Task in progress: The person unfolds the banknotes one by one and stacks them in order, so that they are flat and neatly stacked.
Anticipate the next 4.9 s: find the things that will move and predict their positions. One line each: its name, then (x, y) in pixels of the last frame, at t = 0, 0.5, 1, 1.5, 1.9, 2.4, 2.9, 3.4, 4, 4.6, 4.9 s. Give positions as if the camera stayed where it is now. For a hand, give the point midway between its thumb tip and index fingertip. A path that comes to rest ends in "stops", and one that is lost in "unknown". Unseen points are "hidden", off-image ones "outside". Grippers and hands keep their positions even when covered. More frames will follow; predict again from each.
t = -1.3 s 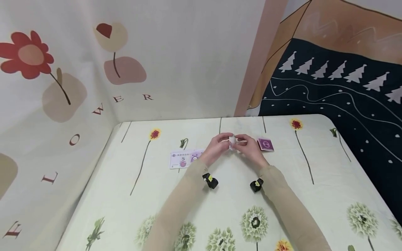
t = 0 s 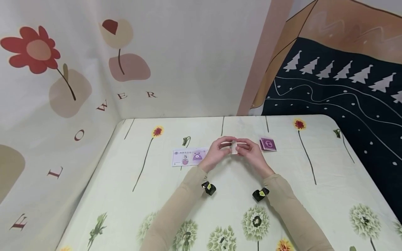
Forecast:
pale green banknote: (234, 148) (234, 148) (226, 152) (221, 153) (217, 153) (210, 157) (200, 158) (191, 157) stops
left hand: (228, 145) (224, 146) (212, 150) (202, 150) (197, 153) (190, 156) (180, 156) (171, 156) stops
right hand: (231, 145) (234, 143) (231, 149) (229, 150) (225, 149) (218, 152) (209, 154) (199, 154) stops

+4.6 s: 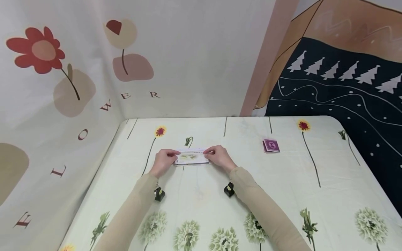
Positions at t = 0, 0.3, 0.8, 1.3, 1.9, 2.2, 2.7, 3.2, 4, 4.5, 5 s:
left hand: (172, 156) (172, 156) (172, 157) (171, 159) (178, 162) (184, 163) (184, 164) (191, 165) (223, 161) (242, 146) (251, 145)
right hand: (199, 155) (199, 155) (200, 156) (218, 146) (257, 142) (271, 144) (270, 145) (269, 147) (267, 148) stops

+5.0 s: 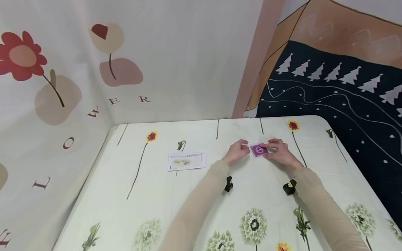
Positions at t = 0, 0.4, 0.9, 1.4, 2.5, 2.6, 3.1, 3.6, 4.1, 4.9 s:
dark purple banknote: (259, 150) (259, 150) (260, 150) (257, 150) (242, 156) (240, 156) (237, 156) (236, 155) (225, 154) (207, 156)
left hand: (244, 147) (244, 148) (249, 148) (249, 149) (232, 153) (230, 154) (220, 155) (217, 153) (207, 152) (188, 154)
right hand: (258, 150) (258, 150) (257, 151) (250, 151) (242, 151) (242, 149) (245, 153) (244, 152) (232, 153) (213, 155)

